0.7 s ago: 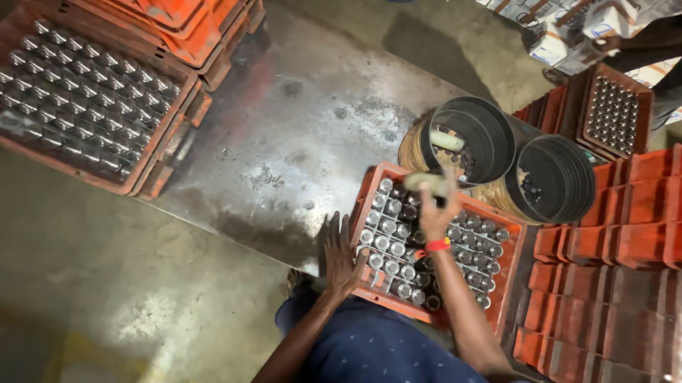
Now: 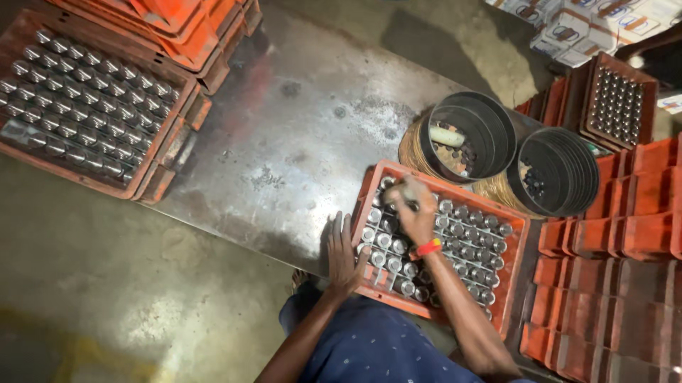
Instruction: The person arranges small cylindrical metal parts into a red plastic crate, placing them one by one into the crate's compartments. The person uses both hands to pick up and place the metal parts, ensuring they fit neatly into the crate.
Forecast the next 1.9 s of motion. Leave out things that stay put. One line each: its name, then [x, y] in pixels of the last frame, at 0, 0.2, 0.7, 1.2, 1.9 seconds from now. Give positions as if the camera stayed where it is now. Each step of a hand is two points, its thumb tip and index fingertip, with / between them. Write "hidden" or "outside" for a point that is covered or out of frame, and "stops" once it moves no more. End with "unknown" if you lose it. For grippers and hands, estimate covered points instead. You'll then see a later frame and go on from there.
pale cylindrical tapping block: [401, 194] [413, 202] [440, 301] [537, 304] [511, 236]
left hand: [369, 244]/[345, 213] [369, 246]/[346, 216] [359, 247]/[337, 219] [354, 260]/[329, 231] [376, 338]/[338, 310]
right hand: [392, 190]/[405, 170] [405, 200]/[417, 181] [432, 307]/[443, 293] [530, 315]/[550, 312] [498, 236]/[508, 221]

